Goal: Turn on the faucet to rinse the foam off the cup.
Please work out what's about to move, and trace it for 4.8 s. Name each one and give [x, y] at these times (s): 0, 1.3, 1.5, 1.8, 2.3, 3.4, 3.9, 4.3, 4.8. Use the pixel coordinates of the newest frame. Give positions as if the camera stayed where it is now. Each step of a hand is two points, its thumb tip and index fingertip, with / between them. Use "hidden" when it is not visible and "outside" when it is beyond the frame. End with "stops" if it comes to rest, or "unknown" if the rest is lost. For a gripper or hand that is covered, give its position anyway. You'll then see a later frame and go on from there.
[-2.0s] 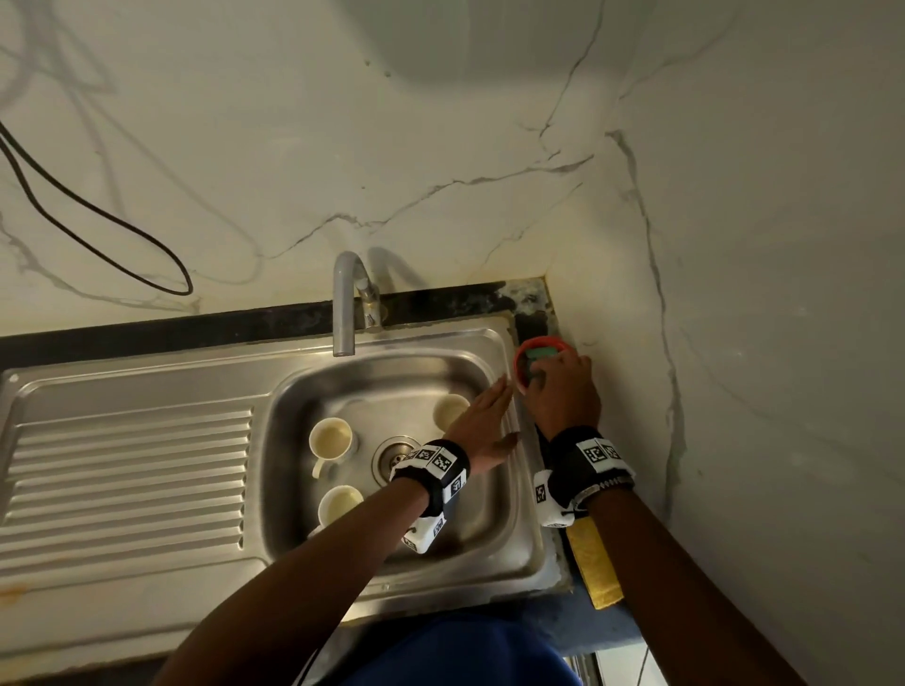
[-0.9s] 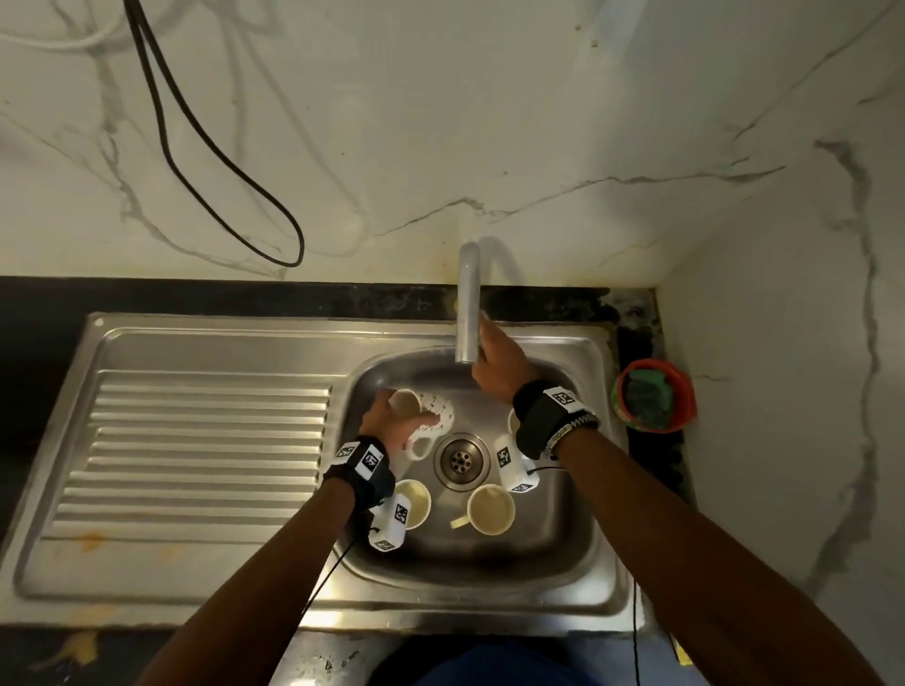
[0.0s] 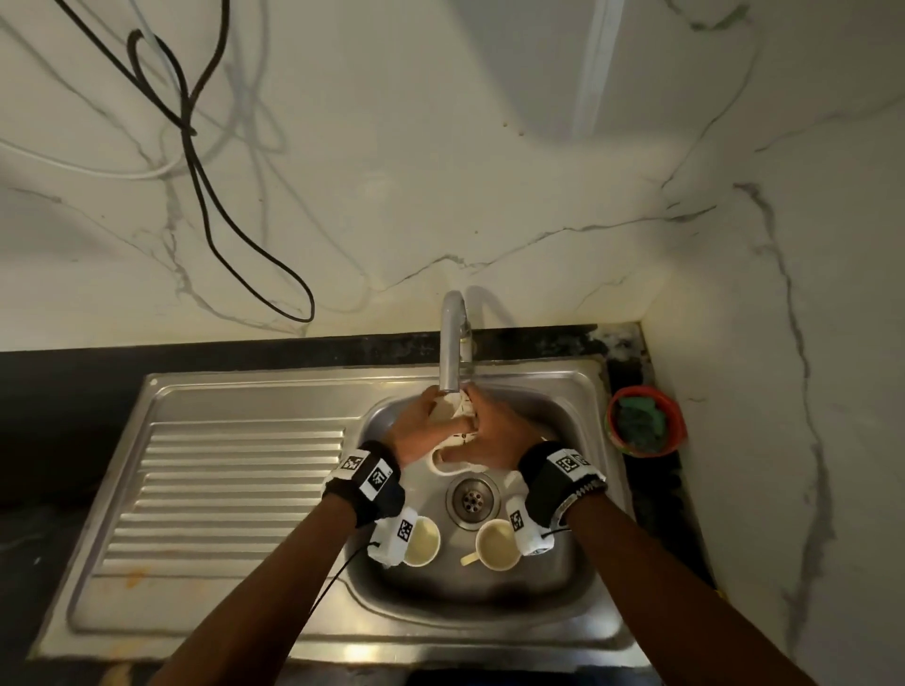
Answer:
cream mug with black dotted pattern: [452, 424] [456, 396] [446, 395] [440, 402] [451, 419] [462, 422] [465, 427] [463, 428] [450, 454]
left hand: [467, 401]/[462, 392] [425, 390]/[433, 394] [430, 378]/[451, 396] [432, 375]/[463, 399] [447, 394]/[467, 411] [474, 425]/[457, 400] [455, 390]/[467, 389] [447, 399]/[459, 407] [448, 402]/[453, 419]
right hand: [439, 453]/[452, 391] [453, 426]/[456, 415] [437, 418]/[442, 419] [432, 427]/[444, 421] [439, 438]/[443, 436] [477, 396]/[458, 414] [492, 406]/[462, 423] [490, 406]/[460, 421] [462, 408]/[464, 434]

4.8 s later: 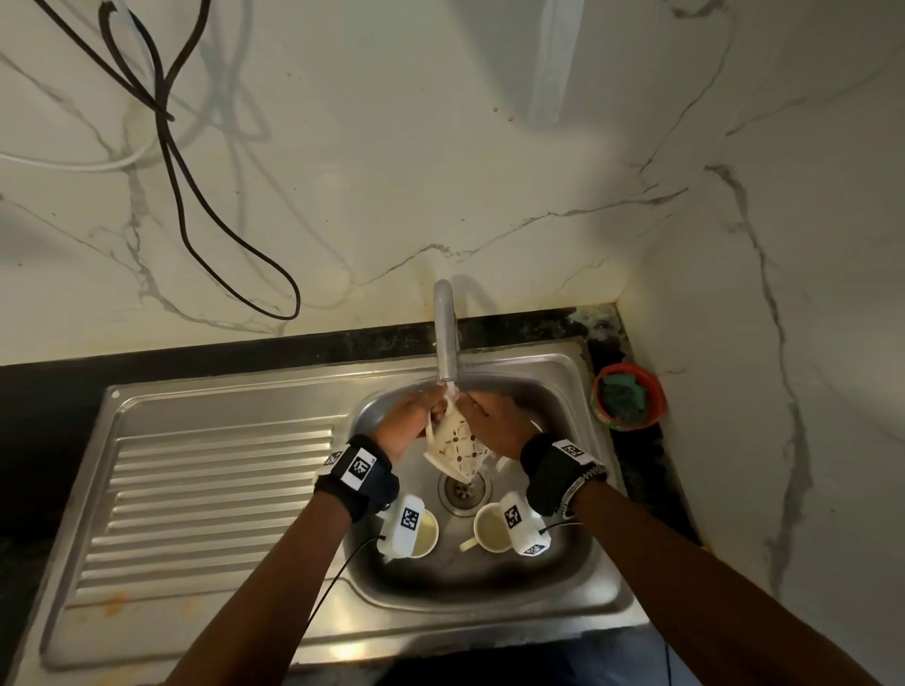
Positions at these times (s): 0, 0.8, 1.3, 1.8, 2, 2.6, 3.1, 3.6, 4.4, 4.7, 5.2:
cream mug with black dotted pattern: [455, 441] [465, 418] [456, 409] [439, 408] [434, 412] [438, 399] [461, 404] [462, 401] [359, 475] [239, 525] [201, 554]
left hand: [445, 391]/[451, 408] [455, 379]/[463, 403] [439, 383]/[444, 396] [424, 370]/[450, 395] [426, 376]/[452, 401] [429, 375]/[454, 393] [464, 380]/[446, 367] [453, 395]/[446, 397] [390, 496]/[356, 450] [258, 548]/[225, 504] [229, 566]/[204, 510]
right hand: [458, 396]/[461, 422] [473, 374]/[468, 393] [435, 437]/[434, 416] [425, 439]/[423, 413] [435, 443]/[438, 427] [428, 428]/[425, 422] [475, 362]/[450, 385] [483, 373]/[460, 389] [451, 440]/[455, 445] [430, 461]/[435, 466] [435, 476]/[439, 481]

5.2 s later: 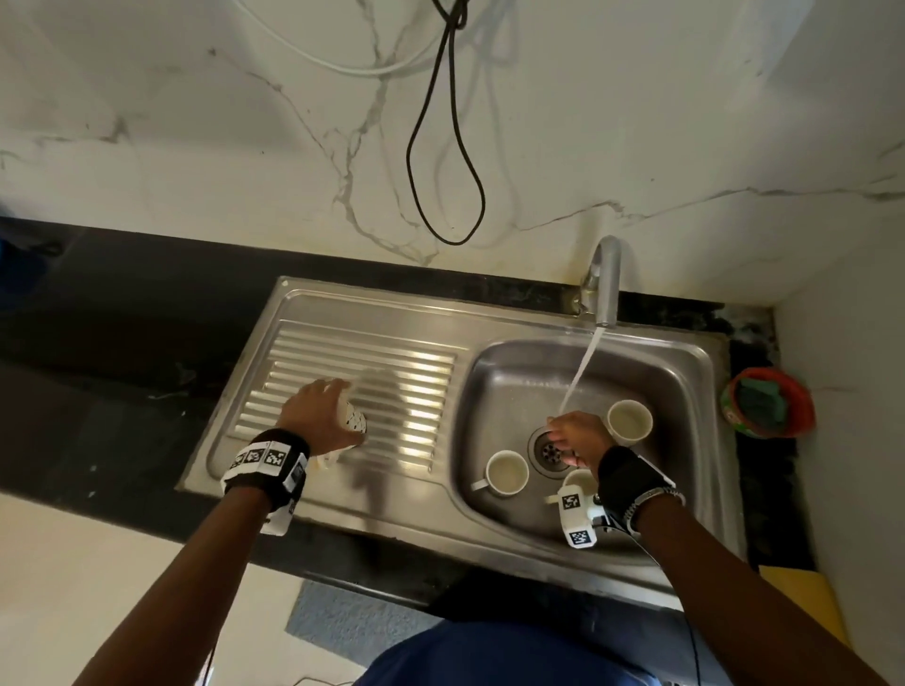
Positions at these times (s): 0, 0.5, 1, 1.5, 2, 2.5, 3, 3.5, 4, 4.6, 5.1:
cream mug with black dotted pattern: [506, 472] [533, 453] [558, 433] [593, 350] [580, 340] [575, 333] [574, 341] [571, 350] [561, 364] [558, 368] [573, 360]
left hand: [360, 439]/[346, 390] [524, 503]/[522, 453] [554, 456]/[547, 409] [603, 382]/[582, 329] [583, 381]/[570, 323] [561, 339]/[561, 337] [559, 315]/[579, 349] [559, 324]/[574, 353] [558, 336]/[563, 361] [563, 341]/[556, 370] [582, 334]/[560, 332]
right hand: [547, 421]/[551, 426] [602, 426]/[602, 426] [610, 425]/[609, 424] [604, 354]/[584, 352] [608, 340]/[620, 329] [574, 334]/[569, 342] [559, 340]/[565, 341] [569, 356]/[576, 346] [549, 374]/[552, 373] [555, 390]/[556, 363] [582, 343]/[572, 352]

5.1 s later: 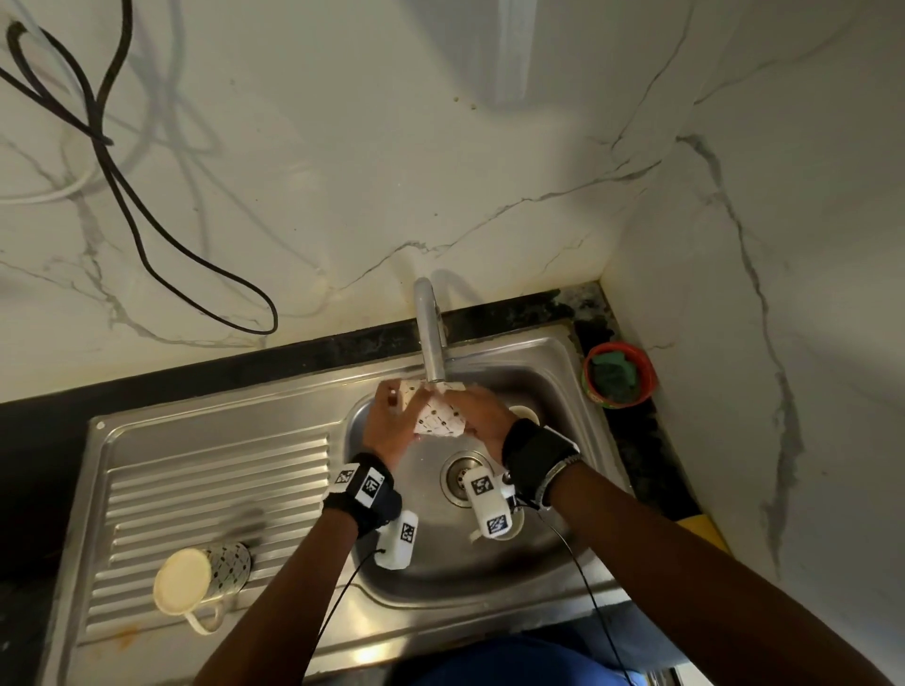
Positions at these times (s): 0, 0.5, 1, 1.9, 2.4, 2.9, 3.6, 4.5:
cream mug with black dotted pattern: [436, 407] [453, 401] [451, 413] [455, 410] [444, 408] [427, 411] [411, 401] [432, 397]
left hand: [430, 384]/[414, 384] [438, 385]/[434, 376] [426, 375]/[441, 386] [429, 388]/[442, 393] [413, 384]/[427, 395] [419, 414]/[433, 413] [410, 379]/[443, 388] [419, 443]/[426, 389]
right hand: [433, 394]/[431, 401] [469, 390]/[444, 405] [467, 389]/[442, 408] [450, 372]/[460, 373] [435, 368]/[449, 350] [440, 376]/[432, 361] [406, 422]/[405, 394] [433, 433]/[447, 405]

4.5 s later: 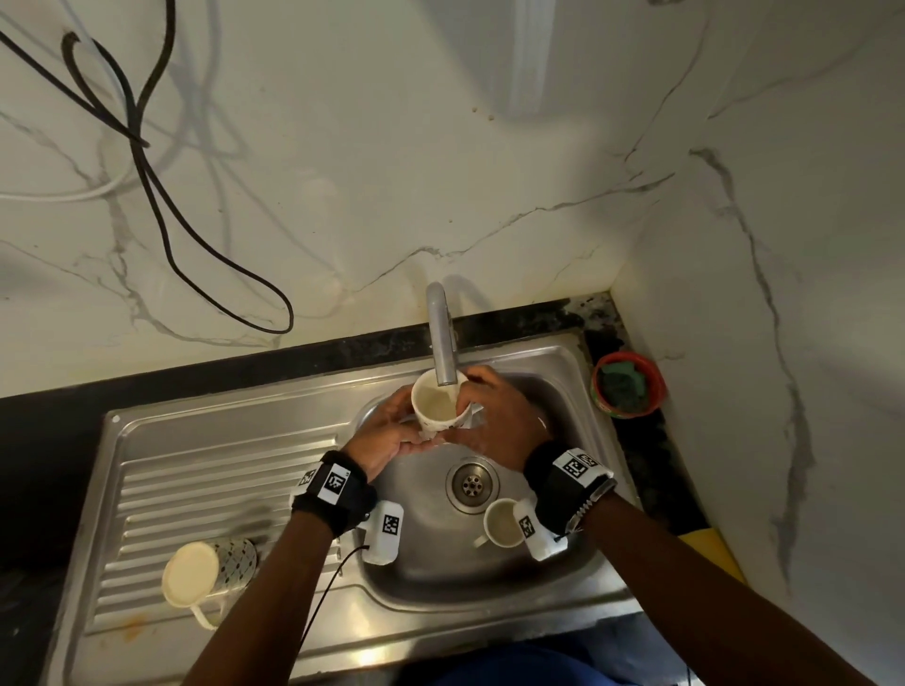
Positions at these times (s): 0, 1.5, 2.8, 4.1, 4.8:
cream mug with black dotted pattern: [441, 400] [459, 399] [252, 520] [242, 511] [242, 511]
cream mug with red flowers: [503, 523] [503, 523] [503, 523] [453, 418] [455, 402]
left hand: [427, 445]/[436, 392] [489, 420]/[457, 377] [280, 517]/[218, 476] [473, 449]/[452, 403] [477, 437]/[449, 384]
right hand: [441, 435]/[455, 409] [476, 385]/[449, 420] [468, 465]/[475, 472] [461, 430]/[460, 406] [468, 404]/[467, 377]

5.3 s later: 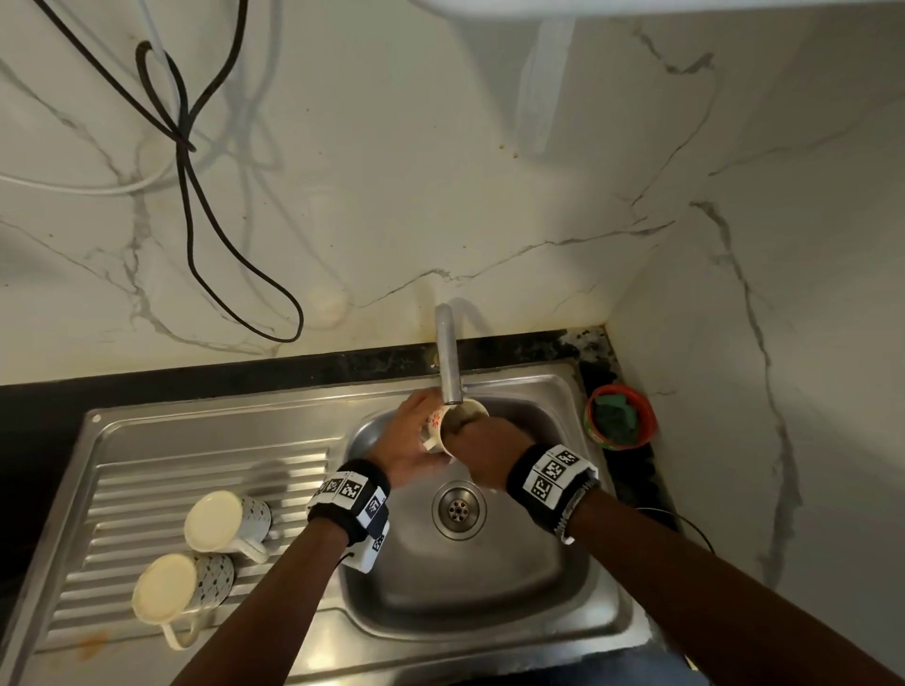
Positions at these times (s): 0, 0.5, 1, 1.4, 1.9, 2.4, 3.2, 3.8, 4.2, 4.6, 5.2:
cream mug with red flowers: [458, 426] [447, 403] [436, 413] [439, 417] [437, 419] [442, 438] [457, 438] [454, 426] [473, 430] [461, 437] [456, 423]
left hand: [458, 459]/[454, 402] [440, 440]/[437, 383] [424, 383]/[442, 406] [423, 389]/[449, 410] [421, 394]/[444, 415] [433, 425]/[457, 464] [434, 427]/[450, 441] [470, 421]/[443, 395] [471, 409]/[469, 415] [446, 399]/[453, 394] [461, 420]/[438, 397]
right hand: [470, 453]/[447, 431] [456, 438]/[444, 411] [427, 434]/[429, 395] [431, 444]/[428, 421] [430, 442]/[428, 412] [432, 465]/[444, 409] [449, 424]/[460, 410] [474, 407]/[454, 418] [488, 428]/[468, 436] [474, 425]/[465, 433] [468, 391]/[456, 401]

